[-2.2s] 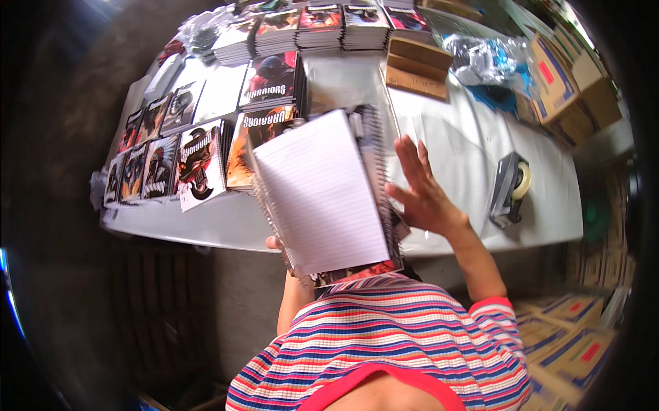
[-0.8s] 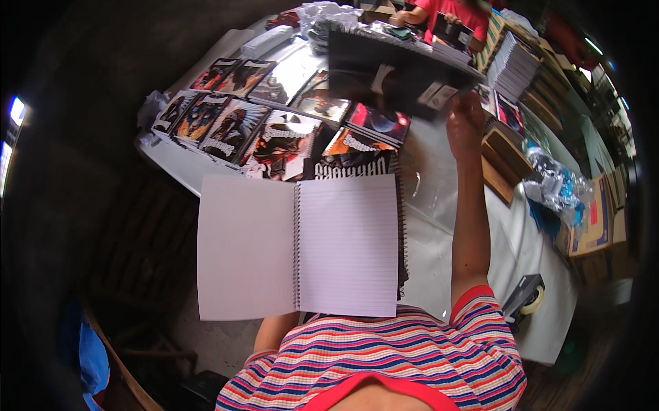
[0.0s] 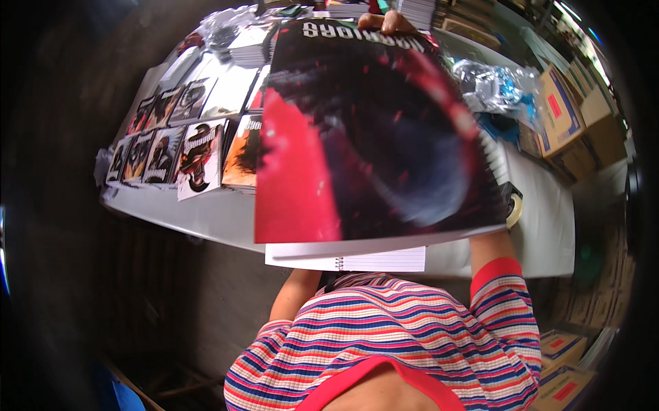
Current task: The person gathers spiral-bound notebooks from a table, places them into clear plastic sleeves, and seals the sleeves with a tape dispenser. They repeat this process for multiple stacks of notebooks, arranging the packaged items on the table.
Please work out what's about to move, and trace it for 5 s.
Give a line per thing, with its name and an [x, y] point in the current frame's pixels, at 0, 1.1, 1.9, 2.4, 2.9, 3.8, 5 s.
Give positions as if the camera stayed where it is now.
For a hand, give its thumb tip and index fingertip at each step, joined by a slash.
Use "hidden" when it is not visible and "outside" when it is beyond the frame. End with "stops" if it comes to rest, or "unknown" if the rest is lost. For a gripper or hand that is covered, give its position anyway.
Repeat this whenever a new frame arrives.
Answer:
stack of spiral notebooks: hidden [364, 217] [377, 215] [383, 197] [433, 174] [419, 217] [414, 191]
red and black Warriors notebook: [376, 134] [431, 206] [393, 248] [394, 226] [431, 208] [422, 228] hidden
right hand: [420, 48]/[406, 38] [457, 165]/[454, 164] [408, 236]/[407, 230] [447, 209]/[470, 167] [433, 221]/[442, 189] [414, 246]/[427, 215] [422, 185]/[422, 187]

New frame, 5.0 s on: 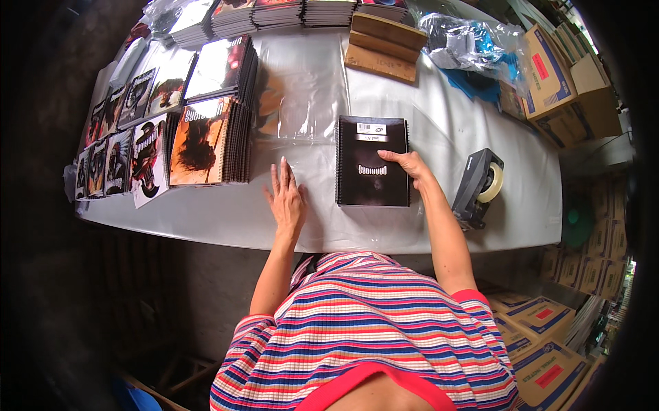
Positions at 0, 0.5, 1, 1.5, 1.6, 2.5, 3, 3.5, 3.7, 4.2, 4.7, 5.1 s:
clear plastic wrapping sheet: [355, 200] [355, 200] [340, 185] [338, 177] [354, 172] [353, 163] [366, 166] [383, 174] [388, 172] [368, 166] stops
left hand: [306, 186]/[286, 163] [331, 174]/[320, 149] [314, 180]/[303, 129] [325, 179]/[320, 122] [353, 180]/[344, 127] [329, 119]/[331, 97] [352, 147]/[357, 129] [356, 183]/[368, 146] [358, 183]/[370, 146] [363, 172]/[387, 141] [358, 175]/[374, 139] [364, 180]/[364, 138]
right hand: [380, 155]/[383, 156] [379, 154]/[381, 157] [380, 148]/[378, 147] [372, 148]/[374, 150] [371, 149]/[376, 151] [365, 163]/[402, 134] [366, 165]/[403, 138] [415, 188]/[445, 184] [421, 186]/[431, 178] [365, 200]/[368, 190] [383, 72]/[390, 45] [380, 151]/[361, 141]

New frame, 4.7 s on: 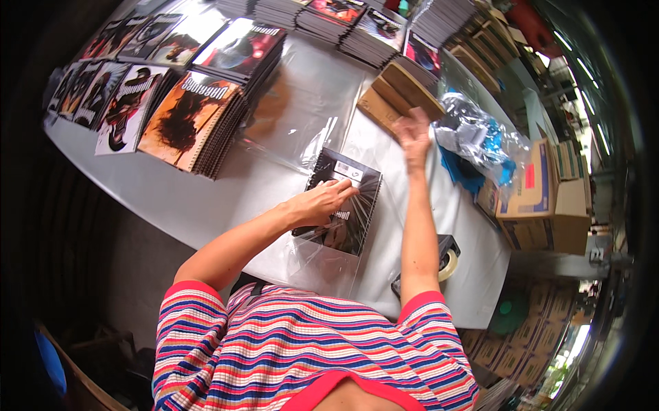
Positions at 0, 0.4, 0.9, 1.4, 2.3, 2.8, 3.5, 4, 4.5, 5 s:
stack of spiral notebooks: [338, 202] [339, 204] [339, 204] [340, 202] [338, 201] [337, 202] [341, 203] [339, 202] [356, 233] [351, 245]
clear plastic wrapping sheet: [335, 213] [337, 212] [336, 211] [336, 211] [331, 217] [330, 218] [336, 215] [335, 213] [353, 239] [351, 249]
left hand: [324, 217]/[353, 190] [327, 224]/[345, 185] [340, 235]/[350, 177] [325, 207]/[336, 186] [319, 207]/[332, 173] [317, 208]/[331, 175] [324, 214]/[336, 176] [331, 212]/[307, 163] [336, 255]/[323, 182] [333, 267]/[319, 205]
right hand: [390, 130]/[410, 109] [354, 202]/[341, 187] [337, 207]/[336, 198] [318, 223]/[327, 179] [424, 283]/[418, 284] [420, 301]/[416, 294] [343, 203]/[359, 173] [349, 209]/[380, 194] [357, 260]/[398, 222] [350, 271]/[384, 229]

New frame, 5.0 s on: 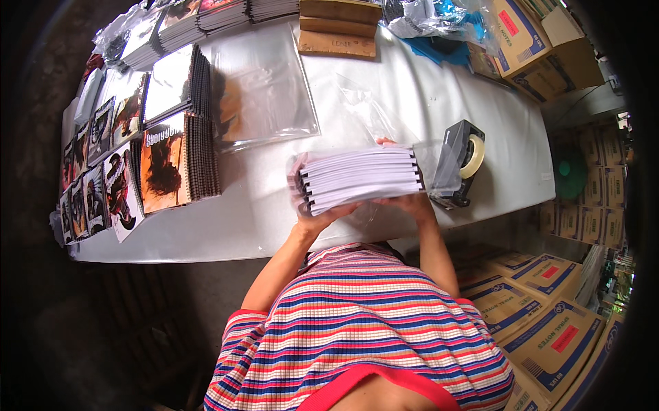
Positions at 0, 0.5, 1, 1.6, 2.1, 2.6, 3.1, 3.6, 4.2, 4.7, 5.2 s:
stack of spiral notebooks: [360, 178] [362, 174] [358, 163] [361, 166] [363, 166] [355, 166] [364, 162] [359, 159] [355, 170] [353, 163] [363, 164]
clear plastic wrapping sheet: [362, 181] [364, 181] [360, 174] [364, 180] [364, 180] [358, 181] [362, 167] [359, 159] [354, 164] [352, 166] [364, 168]
left hand: [360, 207]/[305, 159] [326, 211]/[337, 184] [315, 222]/[369, 195] [320, 247]/[367, 177] [315, 235]/[368, 177] [308, 231]/[369, 184] [353, 201]/[362, 182] [339, 166]/[337, 153] [331, 98]/[336, 78] [347, 192]/[364, 168] [344, 189]/[365, 188]
right hand: [373, 203]/[384, 144] [388, 209]/[427, 151] [387, 211]/[378, 171] [477, 186]/[481, 189] [461, 210]/[457, 205] [381, 165]/[371, 112] [392, 202]/[385, 174] [371, 175]/[376, 145] [369, 150]/[366, 139] [403, 190]/[387, 179] [470, 185]/[461, 184]

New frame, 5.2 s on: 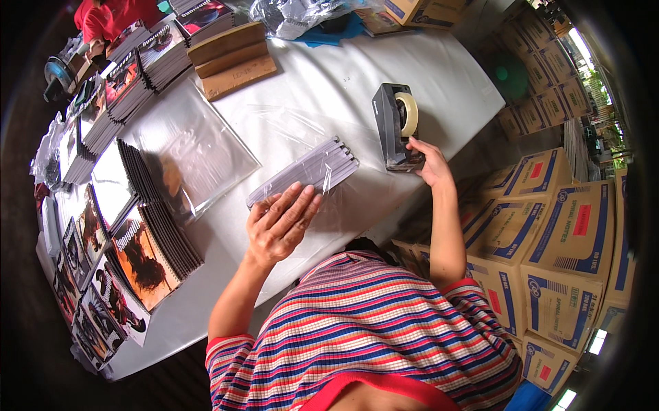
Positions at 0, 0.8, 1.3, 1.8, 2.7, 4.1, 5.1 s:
stack of spiral notebooks: [304, 177] [303, 178] [297, 181] [308, 187] [282, 207] [285, 187] [289, 194]
clear plastic wrapping sheet: [307, 180] [303, 181] [300, 185] [314, 186] [291, 211] [281, 189] [292, 197]
left hand: [299, 208]/[317, 197] [304, 211]/[312, 196] [337, 180]/[338, 119] [279, 241]/[242, 204] [244, 293]/[224, 290] [273, 257]/[291, 197] [269, 268]/[305, 207]
right hand: [417, 139]/[409, 141] [321, 198]/[323, 223] [293, 264]/[298, 264] [326, 197]/[308, 160] [367, 195]/[365, 150] [264, 153]/[254, 150] [414, 167]/[415, 158]

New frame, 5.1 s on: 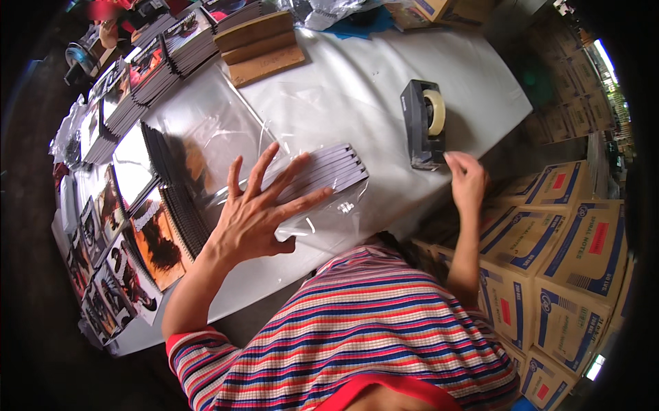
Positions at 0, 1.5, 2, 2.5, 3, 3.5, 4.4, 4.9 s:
stack of spiral notebooks: [314, 178] [304, 182] [305, 178] [304, 180] [309, 178] [308, 178] [309, 187] [356, 173]
clear plastic wrapping sheet: [316, 182] [306, 171] [307, 165] [310, 180] [313, 177] [311, 179] [309, 187] [356, 173]
left hand: [287, 252]/[329, 193] [297, 164]/[285, 155] [289, 168]/[280, 160] [302, 206]/[314, 194] [301, 204]/[316, 192] [305, 207]/[319, 195] [302, 234]/[219, 163] [310, 247]/[324, 212]
right hand: [440, 163]/[442, 154] [320, 167]/[318, 120] [318, 149]/[310, 141] [397, 169]/[387, 156] [452, 132]/[442, 133] [457, 163]/[452, 162] [353, 205]/[359, 219] [470, 152]/[390, 121]

